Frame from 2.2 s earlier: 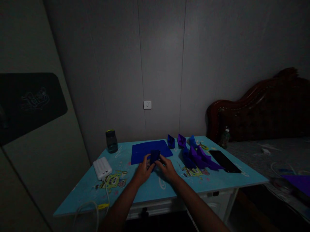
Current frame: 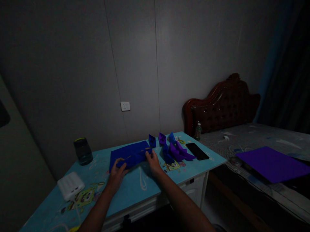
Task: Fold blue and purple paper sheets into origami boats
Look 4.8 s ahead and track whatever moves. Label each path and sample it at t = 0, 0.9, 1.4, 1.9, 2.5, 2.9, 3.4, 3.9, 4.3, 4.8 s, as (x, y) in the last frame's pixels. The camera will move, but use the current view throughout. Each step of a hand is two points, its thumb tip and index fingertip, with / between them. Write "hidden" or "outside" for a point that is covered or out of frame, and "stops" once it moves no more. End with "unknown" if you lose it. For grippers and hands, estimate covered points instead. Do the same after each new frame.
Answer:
blue origami paper boat: (136, 159) (141, 160) (142, 170) (141, 161) (138, 157) (142, 157) (140, 160) (137, 166) (139, 167) (139, 164)
left hand: (127, 163)/(124, 160) (141, 166)/(140, 163) (147, 163)/(146, 170) (141, 165)/(139, 172) (132, 166)/(131, 154) (139, 167)/(136, 154) (137, 166)/(137, 155) (137, 164)/(137, 158) (136, 165)/(137, 157) (136, 164)/(137, 167)
right hand: (147, 152)/(146, 150) (143, 156)/(144, 151) (148, 151)/(145, 153) (146, 153)/(146, 153) (143, 157)/(141, 155) (141, 160)/(141, 161) (142, 158)/(144, 160) (140, 160)/(139, 156) (140, 162)/(138, 157) (143, 161)/(141, 155)

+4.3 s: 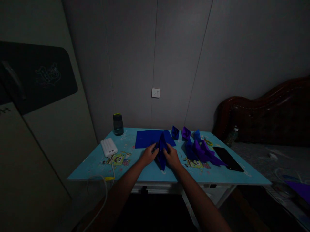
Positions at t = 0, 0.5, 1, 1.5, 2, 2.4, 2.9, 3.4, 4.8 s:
blue origami paper boat: (161, 152) (162, 150) (154, 143) (176, 144) (181, 150) stops
blue paper sheet: (154, 138) (154, 138) (154, 138) (154, 138) (154, 138) (153, 143) (153, 149) (153, 149) (158, 151)
left hand: (159, 149)/(160, 143) (159, 149)/(159, 151) (153, 144)/(152, 144) (153, 143)/(155, 143) (144, 148)/(145, 144) (148, 146)/(148, 148) (140, 147)/(140, 143) (139, 143)/(138, 140) (147, 143)/(147, 142)
right hand: (164, 149)/(162, 144) (165, 149)/(165, 142) (156, 157)/(156, 153) (180, 154)/(178, 156) (182, 159)/(183, 154) (158, 148)/(160, 146) (161, 152)/(164, 150) (166, 148)/(169, 140) (173, 148)/(169, 147)

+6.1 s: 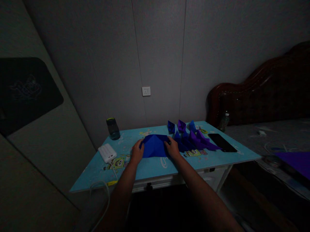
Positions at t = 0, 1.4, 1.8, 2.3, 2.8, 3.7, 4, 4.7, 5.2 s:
left hand: (143, 144)/(145, 139) (154, 152)/(155, 150) (148, 149)/(151, 147) (150, 149)/(149, 140) (147, 146)/(148, 144) (144, 142)/(142, 137) (143, 141)/(141, 137) (142, 142)/(143, 140) (140, 143)/(140, 138)
right hand: (165, 142)/(164, 137) (156, 150)/(156, 151) (161, 147)/(160, 143) (162, 147)/(163, 140) (165, 142)/(166, 138) (166, 140)/(164, 142) (166, 139)/(165, 140) (166, 140)/(164, 139) (164, 142)/(162, 140)

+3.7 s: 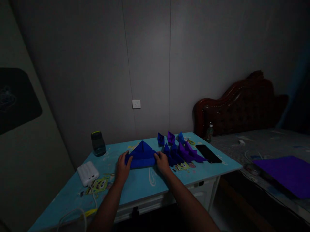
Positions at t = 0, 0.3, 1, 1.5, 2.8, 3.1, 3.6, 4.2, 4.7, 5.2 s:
left hand: (132, 157)/(130, 152) (130, 157)/(129, 152) (130, 157)/(130, 155) (127, 159)/(128, 153) (129, 155)/(126, 153) (128, 156)/(126, 158) (129, 156)/(128, 152) (142, 162)/(145, 157) (135, 157)/(135, 151) (134, 158)/(133, 153)
right hand: (155, 154)/(153, 156) (155, 153)/(154, 155) (155, 155)/(153, 153) (153, 156)/(150, 154) (153, 152)/(153, 150) (153, 153)/(152, 149) (153, 153)/(152, 151) (145, 158)/(142, 158) (145, 160)/(145, 157) (147, 159)/(145, 152)

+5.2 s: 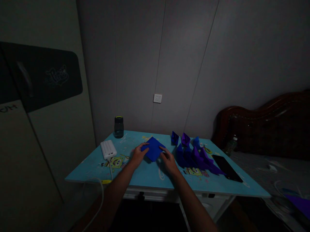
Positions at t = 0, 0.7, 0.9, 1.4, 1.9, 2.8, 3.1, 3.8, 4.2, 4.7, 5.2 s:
blue paper sheet: (153, 149) (153, 153) (156, 155) (156, 155) (157, 152) (158, 150) (154, 156) (157, 149) (154, 148) (156, 155) (157, 158)
left hand: (149, 148)/(148, 143) (150, 149)/(151, 148) (152, 150)/(153, 149) (152, 150)/(153, 144) unknown
right hand: (161, 153)/(160, 146) (160, 155)/(159, 152) (163, 151)/(163, 151) (165, 150)/(168, 144) (162, 152)/(160, 150) (162, 152)/(160, 153) (158, 155)/(161, 160) (160, 152)/(161, 155) (159, 153)/(158, 150) (160, 154)/(159, 147) (159, 155)/(157, 155)

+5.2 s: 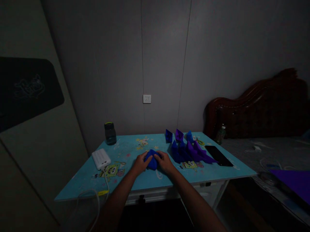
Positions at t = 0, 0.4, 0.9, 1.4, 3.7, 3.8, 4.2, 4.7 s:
blue paper sheet: (152, 159) (153, 162) (154, 157) (156, 153) hidden hidden (152, 141) (149, 147)
left hand: (152, 156)/(152, 155) (153, 159)/(152, 157) (149, 153)/(147, 153) (147, 152)/(148, 153) unknown
right hand: (154, 155)/(152, 155) (153, 156)/(155, 160) (162, 148)/(161, 152) (168, 145)/(166, 146) unknown

